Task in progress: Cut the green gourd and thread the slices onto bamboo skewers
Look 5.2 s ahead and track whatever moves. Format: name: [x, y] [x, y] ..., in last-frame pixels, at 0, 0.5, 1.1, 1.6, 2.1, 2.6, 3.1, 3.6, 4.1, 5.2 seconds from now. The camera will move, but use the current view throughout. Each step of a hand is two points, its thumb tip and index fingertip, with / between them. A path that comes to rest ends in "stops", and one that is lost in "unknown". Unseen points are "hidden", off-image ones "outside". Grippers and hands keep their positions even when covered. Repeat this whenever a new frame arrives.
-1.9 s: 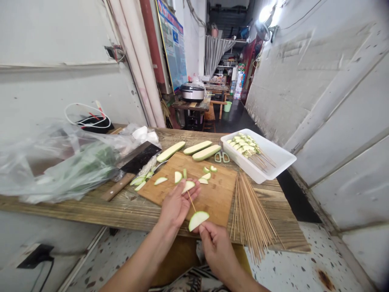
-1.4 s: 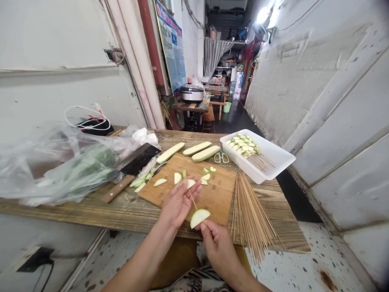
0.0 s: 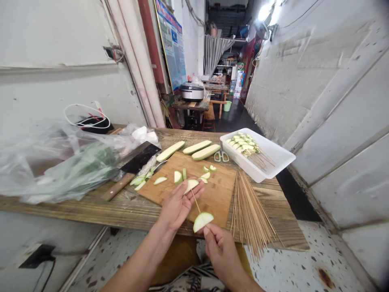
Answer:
bamboo skewer: [198, 207] [195, 206] [196, 207] [199, 204] [199, 204] [201, 200] [203, 198] [203, 198] [193, 195] [189, 202]
half-moon gourd slice: [203, 221] [200, 219] [200, 220] [202, 214] [202, 214] [204, 208] [206, 203] [205, 203] [200, 213] [198, 223]
half-moon gourd slice: [191, 185] [189, 186] [190, 186] [197, 191] [198, 191] [204, 197] [202, 194] [202, 194] [196, 202] [193, 212]
left hand: [188, 182]/[194, 179] [184, 178]/[193, 174] [188, 182]/[194, 178] [193, 184]/[201, 183] [195, 186]/[202, 185] [202, 193]/[208, 192] [180, 188]/[180, 170] [179, 181]/[182, 170] [168, 171]/[174, 163] [178, 180]/[184, 173]
right hand: [203, 227]/[196, 239] [201, 225]/[194, 237] [201, 225]/[194, 237] [202, 221]/[196, 231] [204, 221]/[197, 231] [204, 215]/[200, 224] [207, 210]/[200, 215] [207, 210]/[200, 215] [203, 219]/[196, 227] [201, 229]/[194, 242]

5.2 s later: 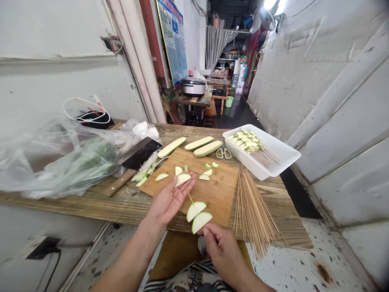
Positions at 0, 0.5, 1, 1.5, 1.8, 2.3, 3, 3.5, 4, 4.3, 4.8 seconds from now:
bamboo skewer: [191, 200] [192, 201] [193, 200] [193, 199] [192, 199] [194, 198] [194, 197] [196, 198] [203, 193] [207, 190] [203, 192]
half-moon gourd slice: [201, 221] [201, 221] [201, 220] [201, 218] [200, 218] [201, 216] [201, 216] [201, 211] [207, 204] [211, 201] [207, 204]
half-moon gourd slice: [196, 210] [196, 210] [196, 209] [196, 207] [195, 207] [197, 205] [197, 204] [197, 200] [203, 194] [208, 192] [203, 195]
half-moon gourd slice: [182, 179] [183, 180] [184, 179] [186, 180] [186, 180] [189, 182] [191, 184] [195, 189] [201, 185] [206, 182] [200, 184]
left hand: [180, 177]/[187, 170] [180, 177]/[187, 171] [180, 174]/[188, 174] [184, 175]/[190, 174] [184, 177]/[190, 175] [187, 178]/[193, 176] [189, 180]/[193, 178] [193, 183]/[198, 181] [186, 183]/[188, 176] [157, 179]/[157, 174] [165, 178]/[162, 174]
right hand: [204, 228]/[197, 240] [204, 228]/[196, 240] [204, 226]/[199, 240] [203, 225]/[197, 237] [202, 225]/[198, 237] [204, 223]/[199, 236] [204, 223]/[198, 235] [203, 219]/[197, 229] [209, 212]/[202, 219] [213, 208]/[207, 213] [209, 211]/[203, 218]

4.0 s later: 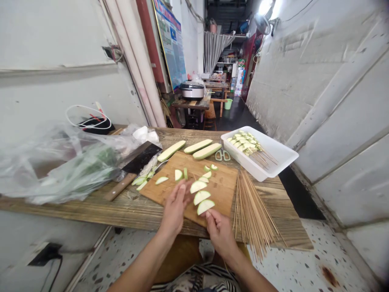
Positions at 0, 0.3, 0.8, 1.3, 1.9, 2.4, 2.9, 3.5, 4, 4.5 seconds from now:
bamboo skewer: [201, 195] [205, 192] [201, 194] [188, 208] [190, 206] [190, 205] [190, 205] [191, 205] [194, 201] [195, 202]
half-moon gourd slice: [205, 206] [210, 203] [206, 206] [195, 222] [197, 220] [197, 221] [197, 221] [198, 221] [199, 216] [201, 219]
half-moon gourd slice: [202, 196] [207, 194] [202, 197] [190, 211] [192, 210] [192, 210] [191, 211] [193, 210] [195, 205] [196, 207]
half-moon gourd slice: [198, 187] [203, 184] [199, 186] [184, 201] [187, 199] [186, 199] [186, 199] [188, 199] [192, 193] [193, 195]
small gourd slice: [162, 180] [162, 180] [164, 180] [175, 183] [180, 183] [180, 183] [180, 183] [184, 184] [188, 179] [189, 180]
left hand: [185, 185]/[186, 179] [157, 183]/[157, 178] [165, 181]/[162, 177] [173, 182]/[177, 177] [178, 183]/[182, 178] [178, 183]/[181, 181] [178, 184]/[180, 179] [181, 184]/[185, 178] [185, 175]/[193, 173] [186, 176]/[194, 176]
right hand: [207, 213]/[201, 221] [211, 209]/[206, 215] [207, 213]/[202, 220] [199, 229]/[197, 243] [200, 227]/[193, 237] [200, 228]/[196, 240] [200, 228]/[197, 242] [201, 227]/[194, 237] [201, 224]/[194, 234] [202, 225]/[196, 236]

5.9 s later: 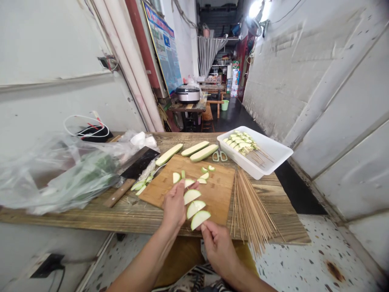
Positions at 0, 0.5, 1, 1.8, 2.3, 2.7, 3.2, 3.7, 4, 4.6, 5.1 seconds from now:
bamboo skewer: [194, 203] [193, 202] [193, 201] [229, 178] [240, 139] [239, 140] [242, 159] [245, 183] [248, 201] [221, 198] [213, 204]
half-moon gourd slice: [200, 219] [199, 217] [198, 216] [237, 191] [243, 141] [241, 143] hidden hidden hidden hidden hidden
half-moon gourd slice: [195, 208] [195, 207] [195, 205] [231, 181] [240, 137] [239, 140] hidden hidden hidden hidden hidden
half-moon gourd slice: [191, 195] [191, 195] [191, 194] [223, 171] [237, 134] [236, 138] hidden hidden hidden hidden hidden
small gourd slice: [189, 182] [189, 183] [189, 183] [218, 164] [234, 132] [234, 135] hidden hidden hidden hidden hidden
left hand: [185, 180]/[191, 181] [186, 181]/[191, 182] [187, 181]/[191, 182] [167, 192]/[168, 186] unknown
right hand: [203, 225]/[197, 237] [201, 224]/[195, 236] [200, 222]/[194, 233] [241, 198]/[240, 205] [244, 146]/[245, 142] [243, 144]/[246, 142] [259, 194]/[261, 198] [264, 195]/[265, 200] [253, 207]/[254, 211] [224, 216]/[222, 215] [220, 220]/[216, 228]

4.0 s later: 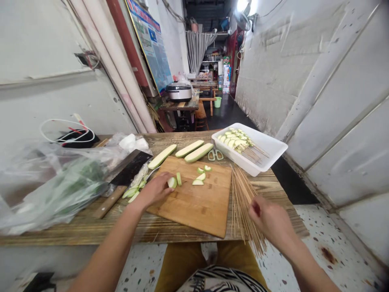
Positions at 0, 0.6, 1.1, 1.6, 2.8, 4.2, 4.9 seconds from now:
bamboo skewer: [247, 200] [220, 199] [212, 206] [190, 214] [190, 212] [189, 209] [190, 208]
half-moon gourd slice: [171, 182] [172, 183] [172, 182] [176, 192] [176, 192] [182, 188] [186, 191]
left hand: [174, 188]/[177, 178] [173, 188]/[177, 175] [172, 184]/[174, 179] [176, 189]/[183, 185] [175, 187]/[180, 183] [180, 184]/[183, 181] [183, 187]/[187, 185]
right hand: [252, 206]/[253, 210] [224, 218]/[221, 216] [220, 223]/[216, 231] [197, 228]/[190, 217] [196, 223]/[189, 224] [191, 218]/[185, 222] [193, 215]/[190, 228]

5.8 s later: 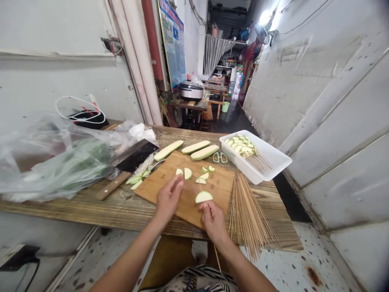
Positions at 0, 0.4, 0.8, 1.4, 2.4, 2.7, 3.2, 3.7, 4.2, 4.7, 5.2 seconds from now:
bamboo skewer: [204, 200] [200, 199] [195, 200] [189, 205] [190, 203] [191, 202] [191, 203] [192, 202] [195, 198] [195, 201] [196, 207]
half-moon gourd slice: [204, 197] [200, 198] [196, 205] [192, 211] [193, 208] [194, 208] [195, 210] [195, 208] [197, 203] [196, 204] [194, 200]
half-moon gourd slice: [179, 172] [178, 176] [178, 178] [180, 183] [185, 186] [186, 185] [186, 184] [188, 187] [191, 189] [193, 194] [190, 191]
left hand: [183, 184]/[184, 176] [179, 184]/[184, 172] [179, 178]/[180, 176] [179, 181]/[182, 178] [184, 184]/[187, 181] [184, 183]/[187, 181] [184, 183]/[186, 181] [185, 184]/[187, 182] [187, 181]/[194, 180] [192, 184]/[199, 187] [185, 182]/[196, 183]
right hand: [203, 204]/[197, 211] [202, 206]/[196, 212] [199, 213]/[193, 220] [195, 219]/[188, 228] [195, 217]/[190, 226] [196, 216]/[190, 224] [197, 217]/[190, 226] [197, 216]/[191, 226] [198, 211]/[193, 219] [198, 212]/[192, 223] [197, 215]/[192, 223]

